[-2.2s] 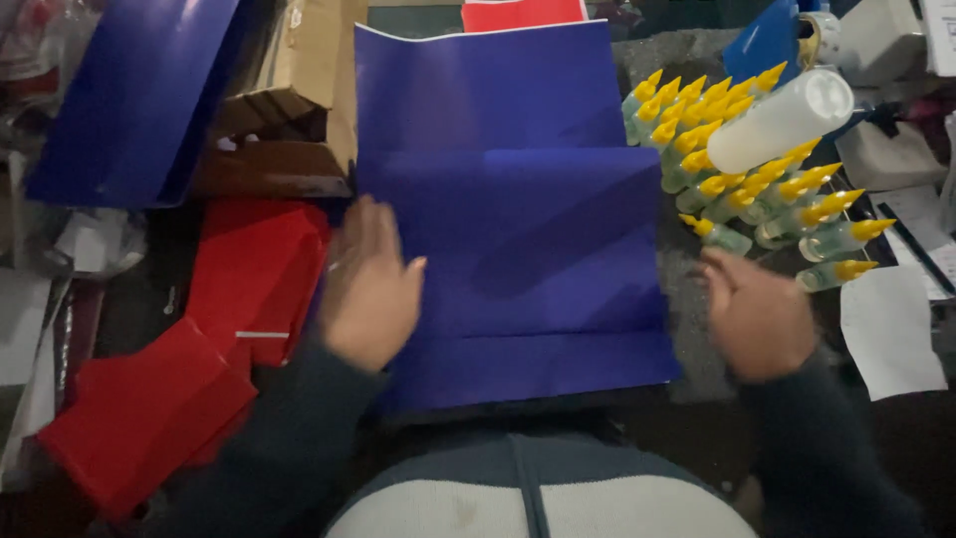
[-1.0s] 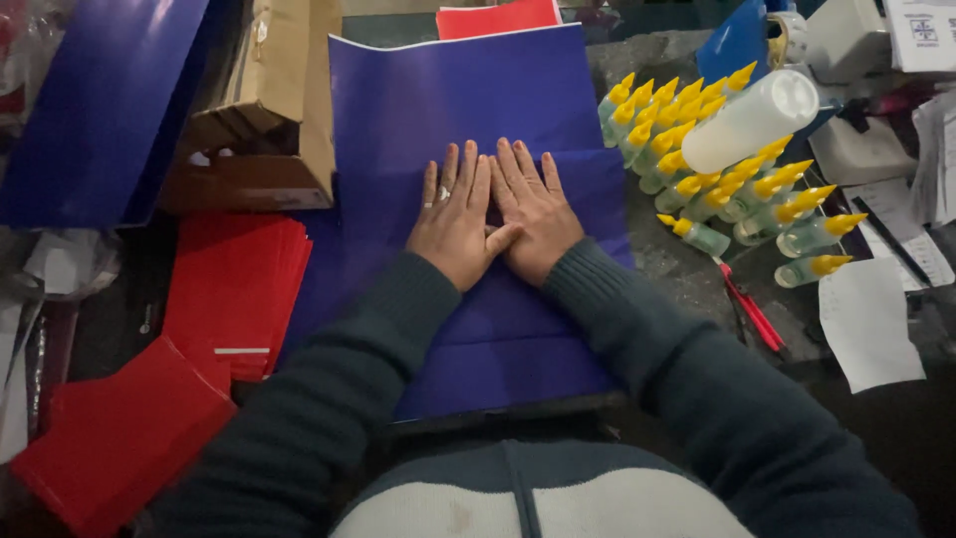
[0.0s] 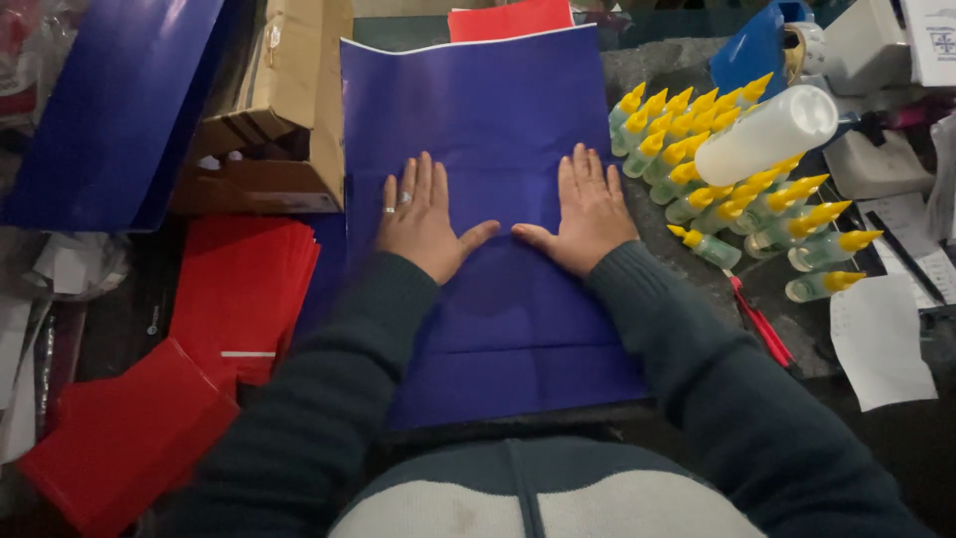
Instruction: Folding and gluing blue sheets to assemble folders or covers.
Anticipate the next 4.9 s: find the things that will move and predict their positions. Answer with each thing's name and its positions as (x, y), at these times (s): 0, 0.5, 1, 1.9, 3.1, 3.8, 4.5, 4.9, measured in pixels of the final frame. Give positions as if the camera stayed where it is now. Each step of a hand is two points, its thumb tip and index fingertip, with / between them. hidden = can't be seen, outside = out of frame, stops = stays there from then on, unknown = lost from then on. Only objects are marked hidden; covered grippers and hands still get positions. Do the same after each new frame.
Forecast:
left hand: (498, 226)/(434, 161) (529, 210)/(483, 154) (505, 217)/(448, 158) (480, 209)/(445, 146) (478, 220)/(424, 159) (477, 216)/(420, 157) (510, 289)/(488, 227) (491, 303)/(442, 229)
right hand: (516, 231)/(568, 155) (525, 223)/(590, 153) (526, 226)/(594, 152) (526, 235)/(566, 161) (576, 265)/(628, 193) (631, 351)/(685, 274) (519, 310)/(530, 241) (583, 314)/(634, 237)

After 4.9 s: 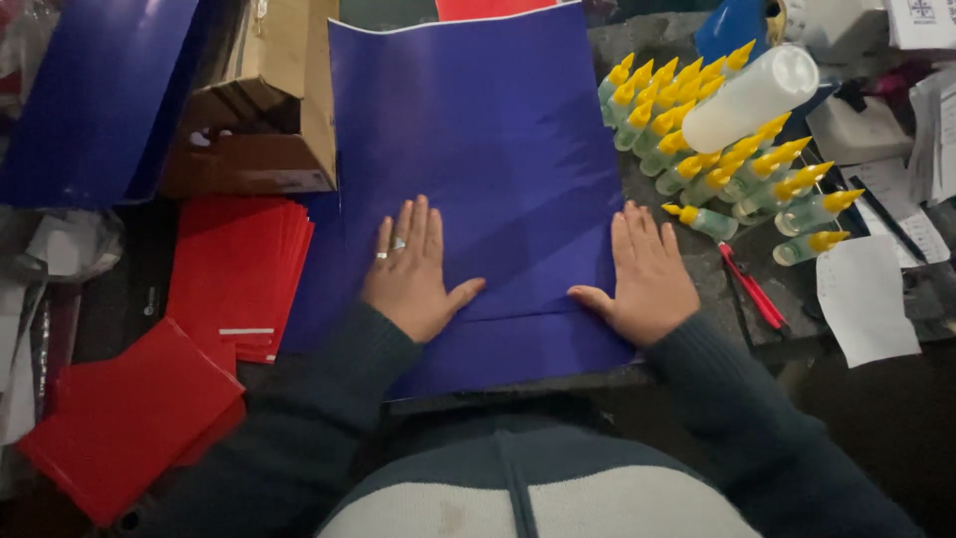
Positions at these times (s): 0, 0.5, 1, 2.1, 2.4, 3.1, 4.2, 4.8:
large glossy blue sheet: (475, 173) (475, 173) (475, 173) (471, 177) (469, 177) (466, 171) (459, 168) (461, 157)
left hand: (480, 283)/(428, 209) (437, 292)/(359, 228) (444, 333)/(437, 283) (434, 322)/(428, 310) (434, 322)/(426, 310) (428, 320)/(425, 308) (413, 323)/(415, 314) (392, 295)/(379, 297)
right hand: (572, 292)/(621, 213) (613, 317)/(676, 244) (637, 304)/(651, 260) (638, 304)/(631, 286) (631, 368)/(617, 350) (606, 312)/(597, 279) (618, 311)/(604, 293) (613, 279)/(620, 278)

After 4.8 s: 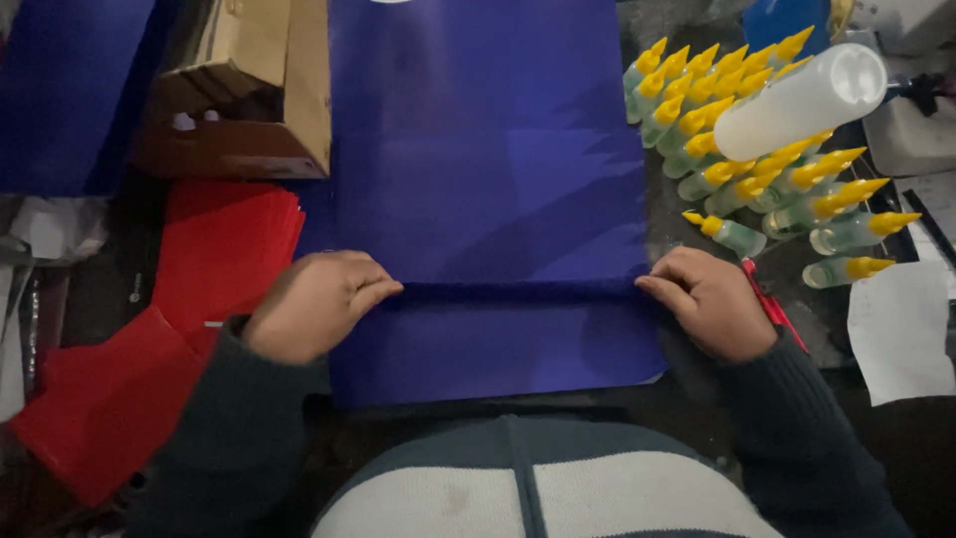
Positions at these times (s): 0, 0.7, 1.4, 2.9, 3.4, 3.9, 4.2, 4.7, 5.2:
left hand: (399, 290)/(387, 289) (544, 351)/(535, 259) (548, 357)/(534, 259) (548, 353)/(532, 259) (549, 351)/(530, 261) (549, 352)/(530, 263) (548, 353)/(529, 262) (539, 357)/(517, 265) (537, 360)/(494, 262)
right hand: (643, 286)/(651, 283) (637, 263)/(654, 268) (605, 336)/(606, 274) (568, 357)/(589, 272) (568, 356)/(587, 271) (570, 358)/(586, 272) (568, 359)/(583, 274) (557, 361)/(570, 278) (559, 364)/(575, 280)

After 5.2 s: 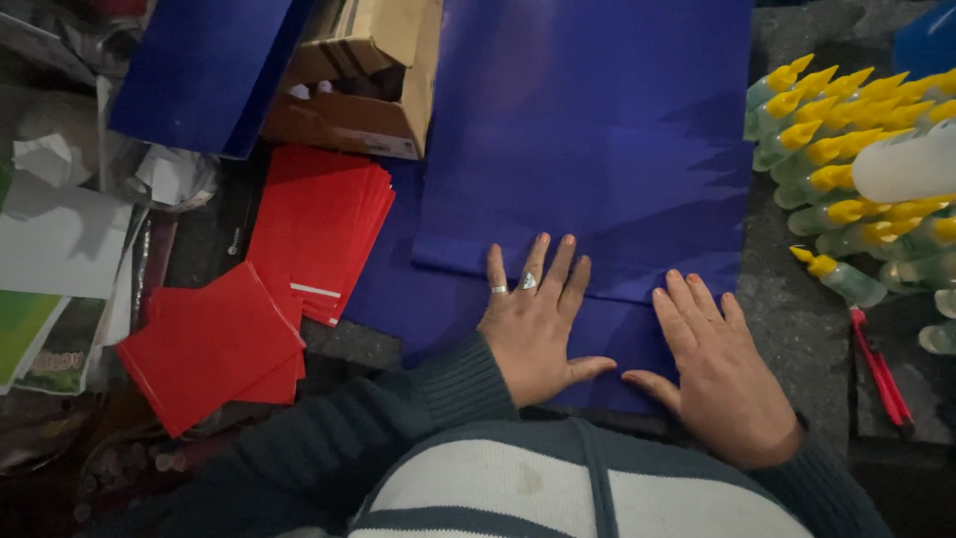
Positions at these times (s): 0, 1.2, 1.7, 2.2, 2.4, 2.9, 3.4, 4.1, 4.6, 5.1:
left hand: (609, 365)/(577, 260) (613, 361)/(579, 253) (616, 354)/(578, 251) (614, 350)/(580, 251) (613, 351)/(582, 252) (598, 290)/(572, 252) (580, 265)/(561, 256) (578, 257)/(559, 257) stops
right hand: (632, 374)/(662, 290) (719, 308)/(736, 262) (729, 298)/(736, 280) (730, 287)/(737, 280) (732, 284)/(739, 279) (732, 283)/(743, 280) (729, 293)/(748, 282) (742, 273)/(754, 271) (741, 284)/(761, 280) (738, 271)/(753, 270)

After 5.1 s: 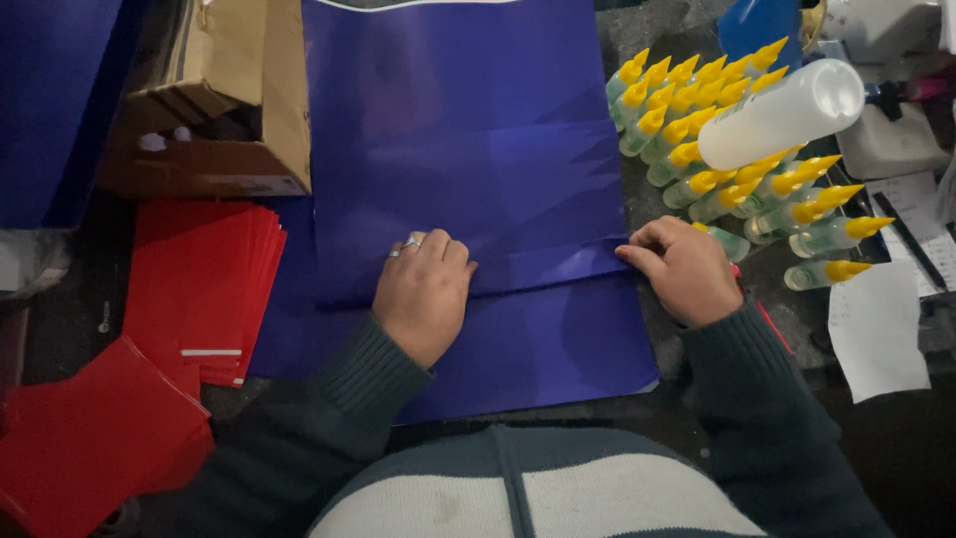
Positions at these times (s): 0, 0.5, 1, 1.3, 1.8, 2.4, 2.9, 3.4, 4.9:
left hand: (475, 266)/(457, 268) (474, 263)/(455, 267) (483, 263)/(458, 259) (504, 285)/(456, 268) (505, 288)/(454, 274) (492, 275)/(452, 272) (490, 270)/(452, 267) (491, 283)/(440, 259) (542, 334)/(533, 255)
right hand: (622, 254)/(635, 251) (622, 253)/(636, 248) (620, 252)/(636, 250) (623, 250)/(638, 250) (624, 248)/(640, 249) (629, 271)/(649, 264) (633, 274)/(656, 270) (626, 254)/(645, 254) (620, 250)/(644, 254)

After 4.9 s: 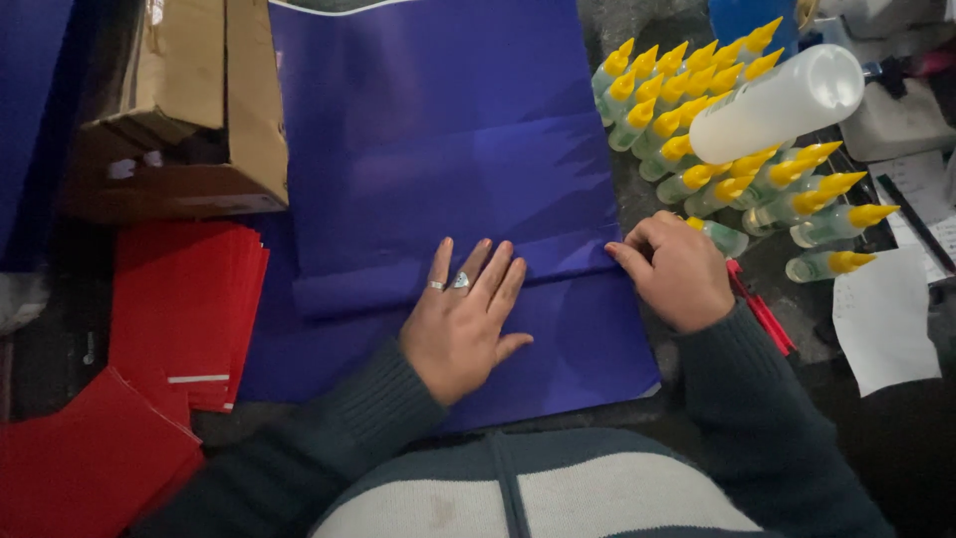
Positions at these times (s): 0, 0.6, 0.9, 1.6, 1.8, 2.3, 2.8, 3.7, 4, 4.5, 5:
left hand: (529, 339)/(517, 260) (534, 359)/(539, 275) (535, 360)/(537, 273) (535, 360)/(535, 272) (535, 360)/(534, 272) (535, 361)/(538, 271) (534, 360)/(534, 275) (527, 353)/(533, 276) (502, 304)/(493, 244) (466, 278)/(452, 265) (464, 279)/(450, 264)
right hand: (608, 250)/(633, 252) (610, 249)/(636, 252) (610, 250)/(638, 254) (613, 252)/(637, 258) (617, 253)/(637, 255) (615, 256)/(636, 257) (616, 258)/(636, 257) (636, 246)/(639, 214) (637, 257)/(633, 229) (629, 270)/(628, 236) (623, 284)/(620, 257)

